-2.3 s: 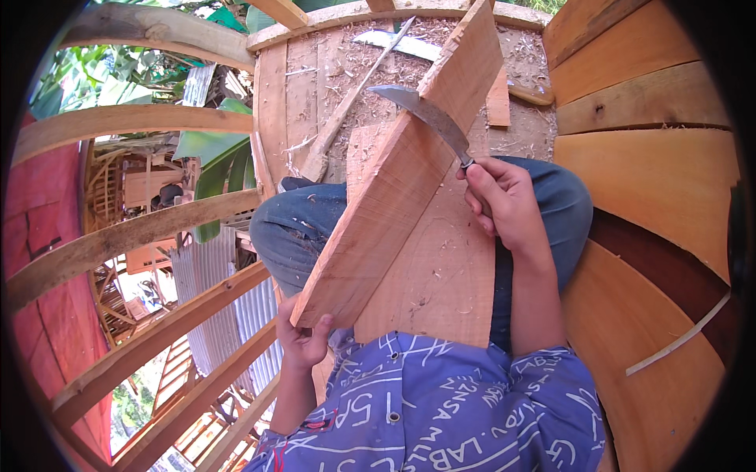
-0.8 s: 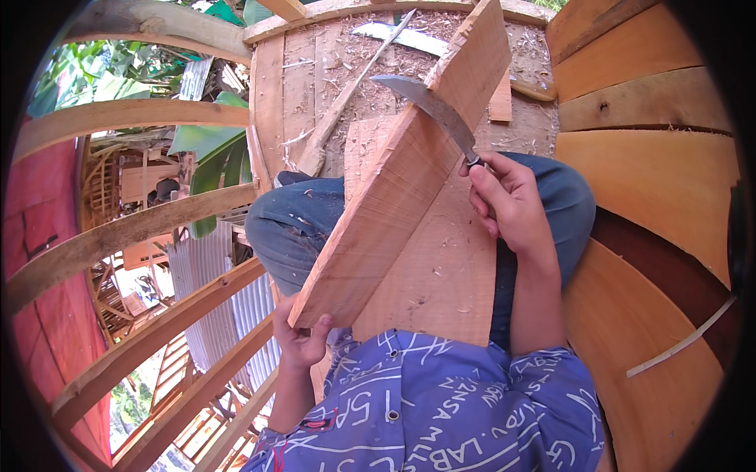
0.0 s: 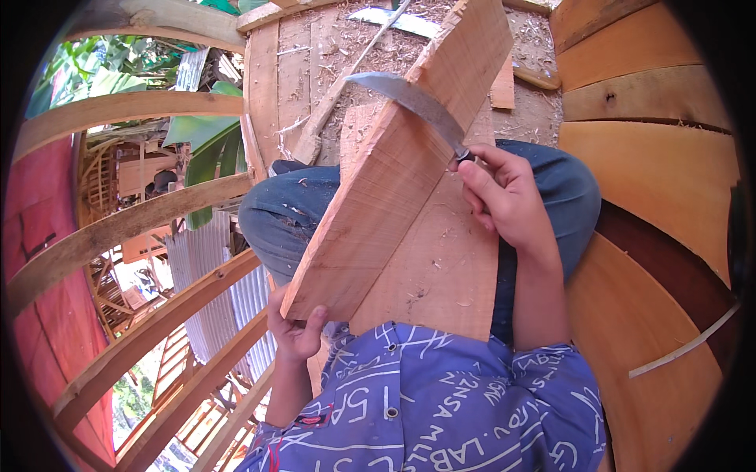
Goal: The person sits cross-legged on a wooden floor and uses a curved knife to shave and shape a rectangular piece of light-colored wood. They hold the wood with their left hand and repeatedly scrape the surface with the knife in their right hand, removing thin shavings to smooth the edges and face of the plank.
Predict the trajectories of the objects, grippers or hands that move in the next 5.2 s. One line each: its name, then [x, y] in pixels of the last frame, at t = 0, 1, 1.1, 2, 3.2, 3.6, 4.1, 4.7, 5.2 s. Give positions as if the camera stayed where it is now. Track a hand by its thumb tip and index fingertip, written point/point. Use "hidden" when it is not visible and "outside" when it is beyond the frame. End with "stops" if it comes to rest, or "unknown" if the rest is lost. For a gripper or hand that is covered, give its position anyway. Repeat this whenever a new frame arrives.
long light wooden plank with a knot: [396, 171] [394, 165] [394, 166] [398, 171] [354, 201] [353, 207] [351, 208] [355, 204] [376, 229]
curved knife with wooden handle: [435, 114] [444, 94] [443, 96] [428, 119] [514, 116] [408, 135] [380, 168] [483, 89] [464, 130]
left hand: [320, 311]/[293, 286] [322, 311]/[296, 287] [321, 310]/[295, 286] [324, 314]/[296, 292] [312, 327]/[288, 322] [313, 325]/[291, 322] [316, 329]/[293, 324] [320, 329]/[297, 322] [350, 342]/[346, 335]
right hand: [457, 178]/[447, 176] [469, 146]/[459, 151] [464, 147]/[459, 146] [462, 167]/[452, 168] [509, 163]/[518, 188] [412, 166]/[449, 181] [382, 196]/[424, 197] [490, 116]/[520, 165] [425, 190]/[434, 194]

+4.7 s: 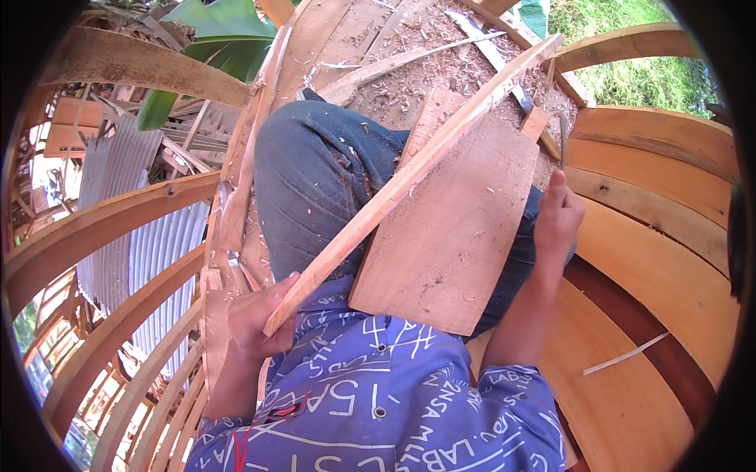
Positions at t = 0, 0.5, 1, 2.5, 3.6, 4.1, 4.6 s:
long light wooden plank with a knot: [411, 175] [449, 210] [493, 199] [506, 172] hidden [509, 173] [539, 195]
curved knife with wooden handle: [563, 147] [561, 171] [565, 186] [554, 186] hidden [555, 187] [552, 192]
left hand: [295, 305]/[282, 289] [352, 329]/[361, 321] [389, 313]/[403, 272] outside/[456, 471] outside/[499, 459] outside/[508, 469] [475, 349]/[508, 254]
right hand: [563, 169]/[553, 211] [511, 197]/[497, 203] [516, 209]/[508, 206] [513, 195]/[504, 196] unknown

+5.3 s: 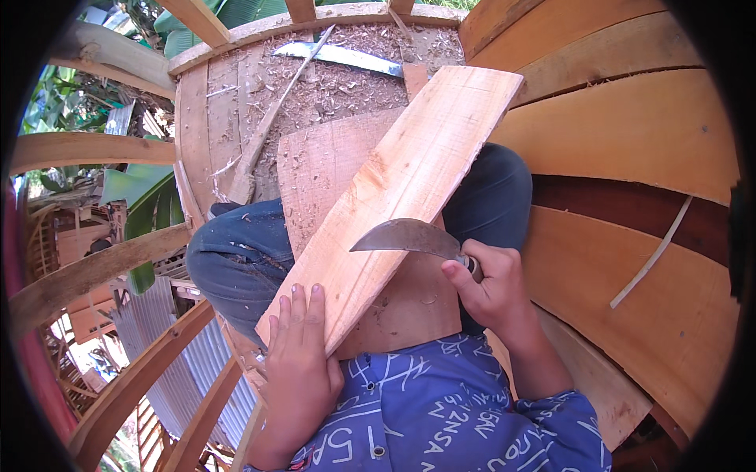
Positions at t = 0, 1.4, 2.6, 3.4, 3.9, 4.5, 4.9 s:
long light wooden plank with a knot: [396, 201] [377, 211] [321, 229] [313, 227] [318, 225] [316, 226] [311, 228]
curved knife with wooden handle: [428, 238] [448, 231] [388, 241] [378, 235] [358, 291] [378, 252] [420, 189]
left hand: [313, 354]/[314, 289] [314, 351]/[313, 283] [284, 367]/[273, 312] [280, 366]/[264, 305] [279, 371]/[262, 310] [281, 367]/[259, 308] [281, 365]/[258, 310]
right hand: [438, 265]/[466, 271] [460, 264]/[487, 273] [413, 271]/[439, 273] [424, 302]/[419, 270] [415, 331]/[402, 305] [429, 302]/[417, 286] [454, 256]/[462, 227]

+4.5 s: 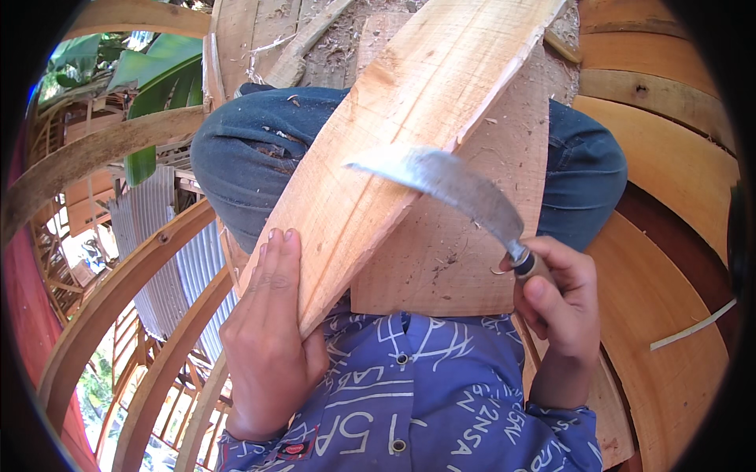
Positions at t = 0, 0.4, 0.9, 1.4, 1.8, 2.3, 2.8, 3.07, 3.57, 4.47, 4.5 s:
long light wooden plank with a knot: [396, 136] [389, 136] [393, 137] [391, 123] [393, 126] [393, 124] [404, 120] [410, 123] [410, 124] [402, 116] [402, 117]
curved knife with wooden handle: [472, 197] [543, 141] [628, 138] [478, 161] [459, 180] [659, 148] [699, 163] [516, 130] [507, 157] [531, 137] [533, 138]
left hand: [298, 316]/[286, 234] [298, 313]/[284, 235] [296, 317]/[282, 240] [297, 315]/[283, 236] [297, 316]/[284, 234] [293, 314]/[281, 231] [300, 304]/[291, 229] [310, 309]/[296, 232] [312, 320]/[295, 233] [316, 313]/[305, 231] [316, 313]/[305, 231]
right hand: [523, 284]/[506, 256] [560, 237]/[572, 205] [615, 215]/[600, 195] [551, 228]/[532, 223] [508, 264]/[504, 236] [636, 221]/[621, 214] [678, 214]/[651, 211] [533, 215]/[536, 205] [513, 203]/[529, 202] [542, 157]/[564, 171] [543, 158]/[564, 172]

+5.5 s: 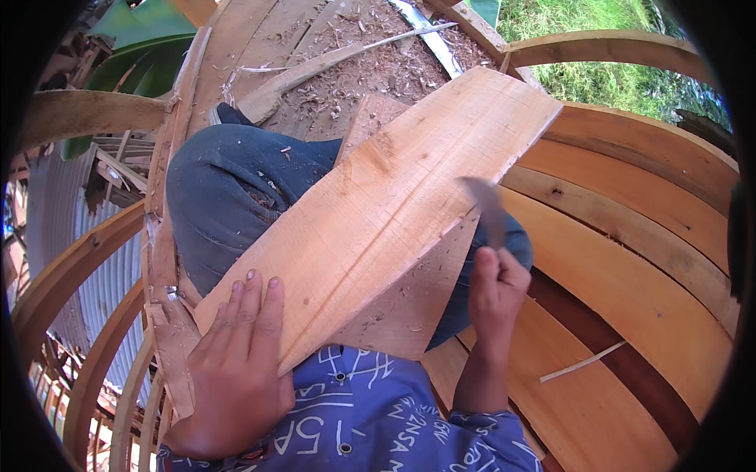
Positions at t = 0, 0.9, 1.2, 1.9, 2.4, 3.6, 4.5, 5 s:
long light wooden plank with a knot: [390, 206] [383, 208] [377, 210] [373, 211] [368, 215] [386, 172] [382, 228] [335, 200]
curved knife with wooden handle: [490, 212] [398, 289] [444, 249] [424, 260] [424, 260] [508, 161] [541, 150] [447, 253]
left hand: [267, 368]/[269, 284] [273, 367]/[273, 284] [279, 365]/[275, 286] [289, 357]/[284, 282] [280, 347]/[278, 278] [258, 360]/[261, 292] [231, 399]/[214, 338] [248, 370]/[221, 315]
right hand: [487, 242]/[485, 267] [395, 312]/[410, 307] [438, 269]/[458, 283] [419, 278]/[452, 289] [417, 274]/[452, 286] [515, 176]/[516, 200] [516, 160]/[491, 140] [449, 276]/[468, 285]

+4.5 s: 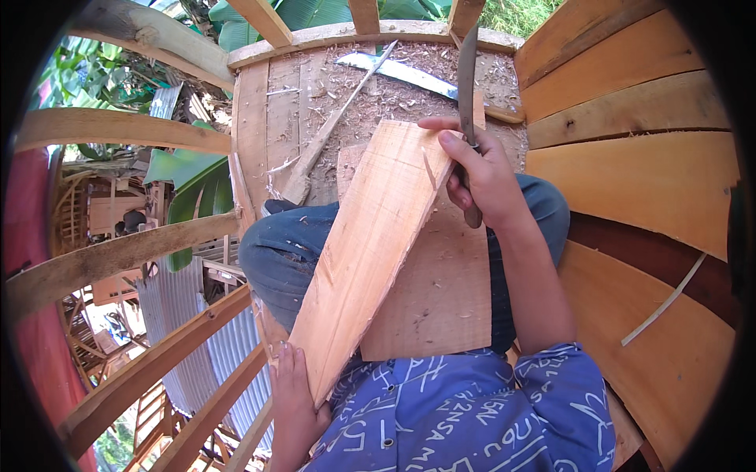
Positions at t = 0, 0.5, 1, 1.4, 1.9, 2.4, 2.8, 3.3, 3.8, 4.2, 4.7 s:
long light wooden plank with a knot: [372, 242] [379, 233] [399, 233] [391, 231] [386, 226] [386, 228] [378, 226] [372, 222] [379, 222] [384, 225] [390, 223]
curved knife with wooden handle: [467, 109] [439, 241] [570, 132] [466, 200] [508, 154] [458, 209] [478, 145] [424, 190] [525, 86] [435, 190] [461, 209]
left hand: [317, 400]/[298, 352] [342, 383]/[309, 339] [355, 381]/[313, 336] [345, 365]/[314, 333] [340, 362]/[317, 333] [338, 359]/[315, 332] [352, 363]/[315, 333] stops
right hand: [442, 136]/[423, 133] [439, 260]/[482, 263] [561, 152]/[576, 182] [465, 212]/[516, 220] [505, 169]/[542, 182] [458, 219]/[505, 231] [475, 160]/[525, 171] [424, 209]/[481, 205] [519, 105]/[546, 139] [433, 211]/[484, 217] [455, 230]/[514, 239]

